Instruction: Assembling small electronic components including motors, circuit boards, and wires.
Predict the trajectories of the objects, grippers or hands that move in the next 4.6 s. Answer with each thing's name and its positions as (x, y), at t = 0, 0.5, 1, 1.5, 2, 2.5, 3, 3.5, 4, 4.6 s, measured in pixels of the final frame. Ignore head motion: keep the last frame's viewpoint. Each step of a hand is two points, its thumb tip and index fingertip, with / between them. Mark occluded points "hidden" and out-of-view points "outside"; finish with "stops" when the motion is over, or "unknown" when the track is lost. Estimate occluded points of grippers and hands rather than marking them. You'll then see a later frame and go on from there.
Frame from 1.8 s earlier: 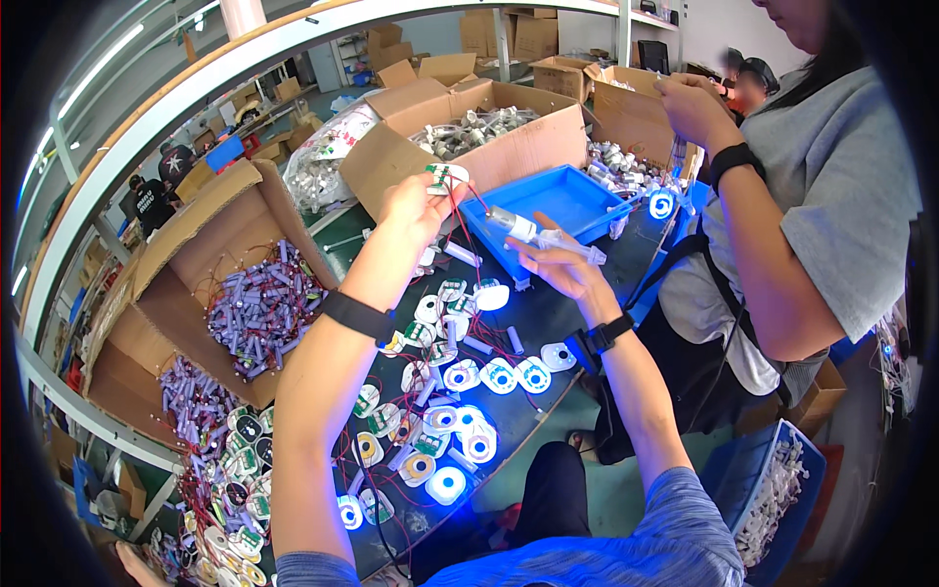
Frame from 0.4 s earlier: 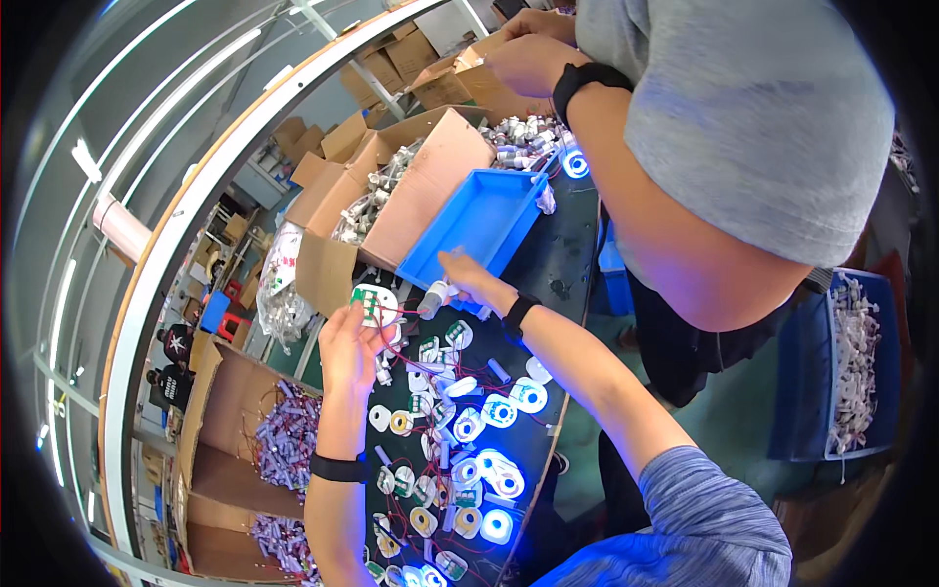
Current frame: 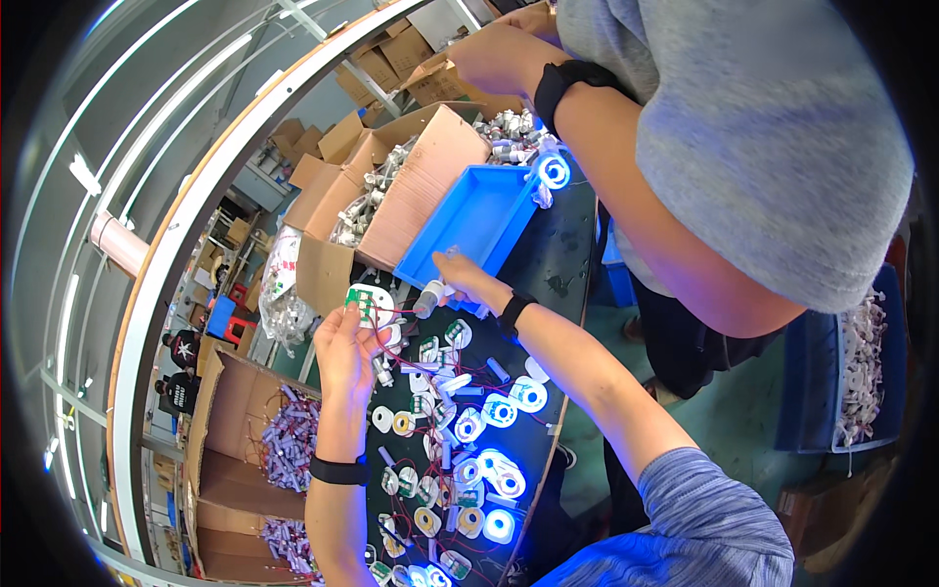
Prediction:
white circuit board assembly wired to pump motor and battery: (371, 307) (368, 308) (368, 310) (366, 309) (376, 307) (358, 315) (353, 306) (352, 295) stops
left hand: (351, 303)/(363, 304) (352, 307)/(362, 304) (351, 308)/(360, 306) (350, 306)/(361, 302) (362, 301)/(373, 299) (341, 312)/(351, 310) (331, 309)/(346, 305) (323, 304)/(339, 302) (318, 303)/(335, 299) (312, 305)/(329, 300)
right hand: (434, 254)/(438, 280) (436, 254)/(438, 279) (433, 256)/(436, 283) (435, 261)/(438, 288) (436, 270)/(444, 269) (432, 265)/(436, 287) (414, 238)/(426, 272) (402, 220)/(416, 252) (398, 235)/(415, 258) (403, 232)/(415, 261)

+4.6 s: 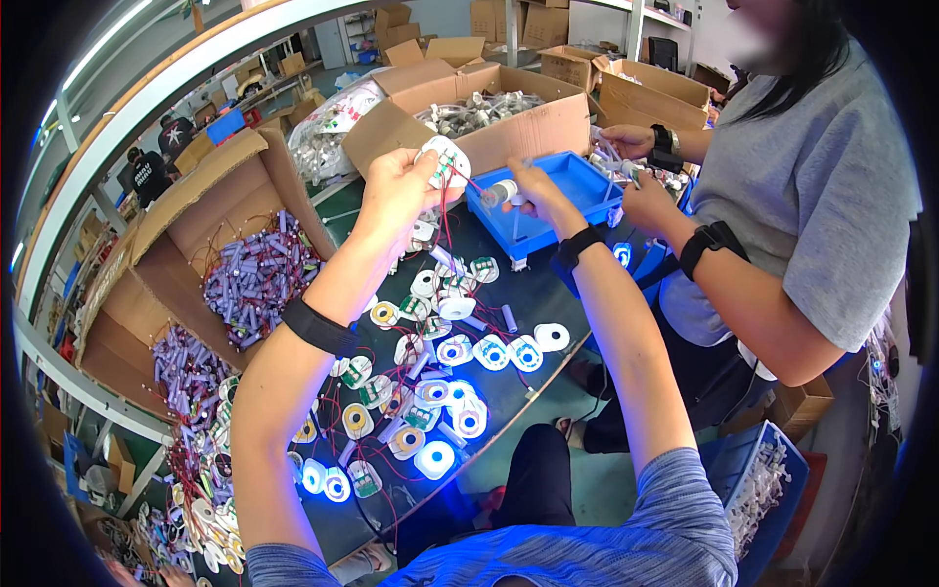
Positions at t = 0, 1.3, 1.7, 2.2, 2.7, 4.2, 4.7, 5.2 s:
white circuit board assembly wired to pump motor and battery: (445, 164) (436, 158) (433, 155) (442, 132) (722, 474) hidden hidden hidden
left hand: (434, 151)/(444, 159) (420, 147)/(433, 154) (414, 144)/(427, 152) (424, 113)/(442, 114) (762, 536)/(759, 520) (529, 545)/(532, 537) (527, 542)/(531, 531) (482, 535)/(489, 521)
right hand: (511, 158)/(501, 187) (506, 150)/(505, 191) (509, 154)/(505, 197) (561, 258)/(580, 289) (689, 532)/(662, 537) (725, 550)/(730, 552) (666, 490)/(663, 484) (452, 380)/(451, 366)

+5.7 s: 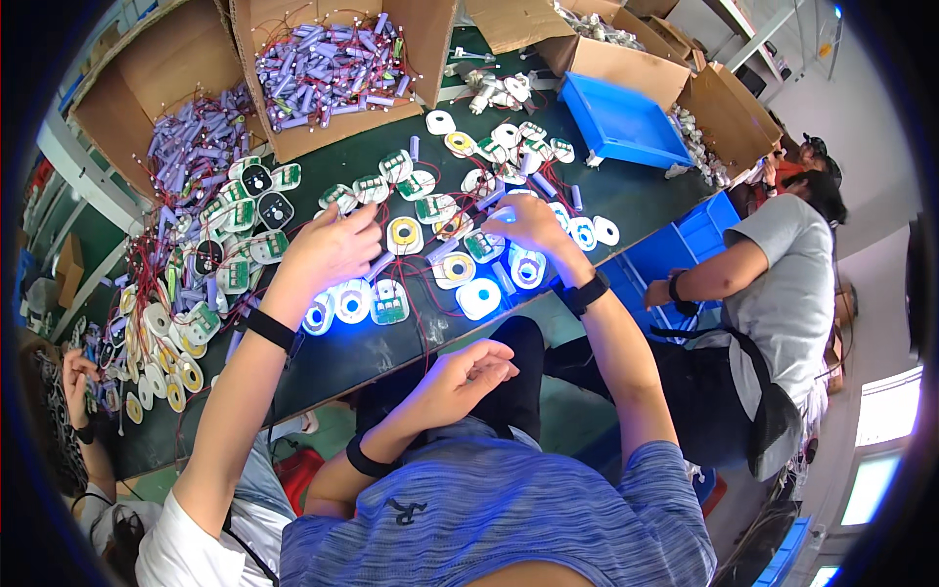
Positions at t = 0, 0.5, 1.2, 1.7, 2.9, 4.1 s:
white circuit board cover wired to LED ring and battery: (516, 208) (544, 138) (558, 126) (564, 381) (456, 334) (471, 355)
small grey and white pump motor: hidden hidden hidden hidden (482, 79) (569, 77)
left hand: (503, 370)/(512, 358) (503, 359)/(512, 347) (496, 323)/(516, 301) (557, 387)/(564, 368) (458, 338)/(463, 332) (473, 351)/(498, 325)
right hand: (491, 228)/(497, 214) (547, 90)/(532, 96) (688, 36)/(663, 25) (709, 366)/(699, 367) (491, 80)/(504, 72) (581, 17)/(563, 23)

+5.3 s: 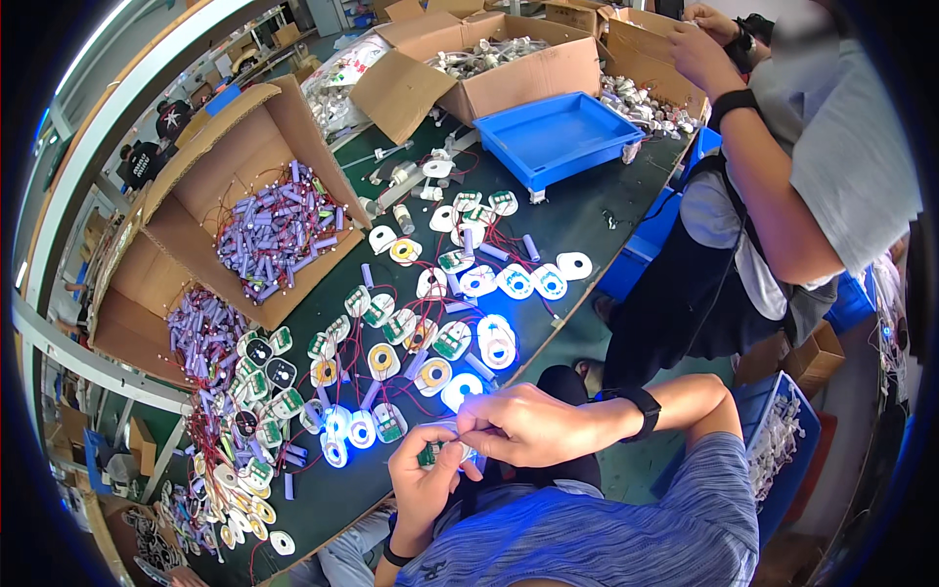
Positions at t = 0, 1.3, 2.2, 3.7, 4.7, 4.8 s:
white circuit board cover wired to LED ring and battery: (445, 453) hidden hidden hidden (440, 514) (443, 506)
clear tube with white plastic connector: (383, 153) (379, 158) (368, 130) (439, 84) (570, 343) (563, 344)
left hand: (461, 447)/(457, 441) (412, 422)/(416, 416) (417, 449)/(421, 442) (439, 502)/(445, 476) (430, 476)/(467, 461) (430, 461)/(466, 448)
right hand: (473, 439)/(474, 433) (396, 157)/(398, 148) (384, 126)/(390, 125) (441, 94)/(435, 97) (547, 374)/(534, 368) (548, 376)/(532, 371)

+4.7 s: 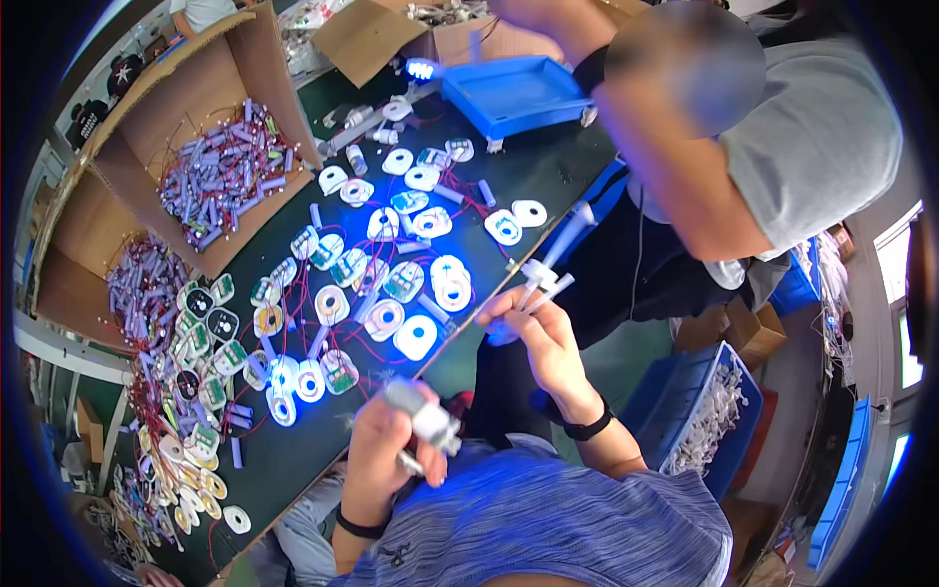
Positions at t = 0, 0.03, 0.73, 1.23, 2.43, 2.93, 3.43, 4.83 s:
white circuit board cover wired to LED ring and battery: (411, 464) (413, 455) (442, 421) (447, 421) (446, 422) (447, 425) (457, 437) (466, 455)
small grey and white pump motor: (421, 414) (423, 404) (438, 354) (442, 344) (444, 347) (444, 350) (444, 362) (475, 403)
clear tube with white plastic connector: (538, 276) (530, 278) (522, 329) (510, 364) (503, 389) (502, 388) (489, 382) (497, 428)
left hand: (399, 420)/(434, 404) (397, 403)/(431, 390) (413, 351)/(443, 343) (420, 348)/(443, 325) (423, 350)/(443, 328) (426, 354)/(441, 328) (433, 373)/(443, 341) (482, 413)/(479, 381)
right hand: (512, 311)/(498, 304) (512, 314)/(495, 309) (533, 368)/(526, 344) (536, 366)/(540, 325) (513, 369)/(506, 361) (502, 376)/(502, 356) (502, 387)/(500, 367) (504, 408)/(494, 411)

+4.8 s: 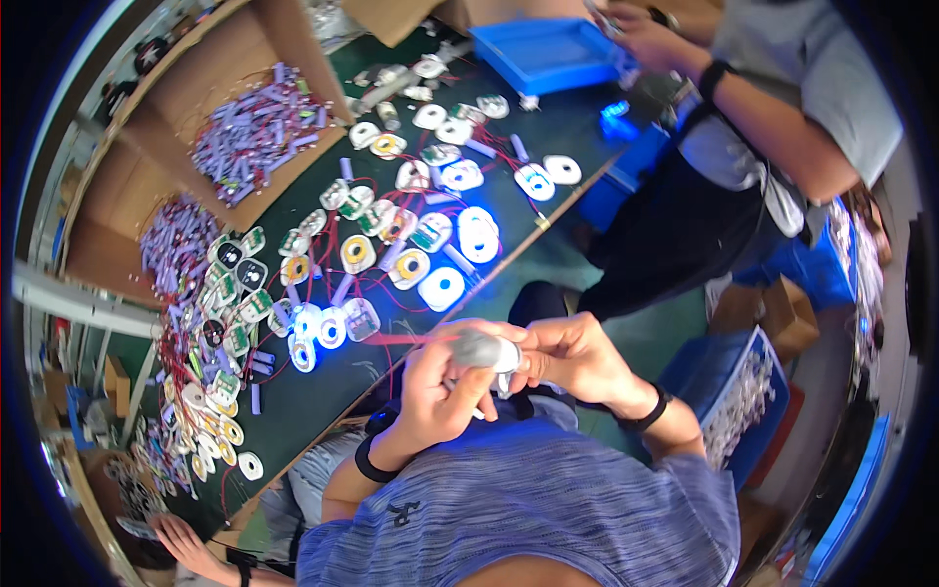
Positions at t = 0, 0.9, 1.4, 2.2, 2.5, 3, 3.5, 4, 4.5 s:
white circuit board cover wired to LED ring and battery: (469, 406) (479, 436) (452, 362) (474, 336) (470, 334) (461, 319) (490, 268) (505, 257) (514, 218)
small grey and white pump motor: (486, 352) (515, 380) hidden hidden hidden hidden hidden (519, 329) (578, 295)
clear tube with white plastic connector: (506, 382) (510, 424) hidden hidden hidden hidden hidden hidden hidden
left hand: (490, 362)/(491, 328) (479, 431)/(512, 398) (445, 339)/(460, 343) (464, 335)/(479, 325) (465, 345)/(472, 323) (456, 325)/(465, 300) (485, 277)/(492, 251) (493, 253)/(503, 244) (538, 219)/(553, 211)
right hand: (516, 361)/(507, 364) (540, 306)/(515, 294) (535, 310)/(532, 306) (502, 352)/(503, 342) (501, 345)/(501, 337) (497, 332)/(502, 326) (515, 286)/(526, 279) (547, 287)/(555, 270) (525, 339)/(533, 320)

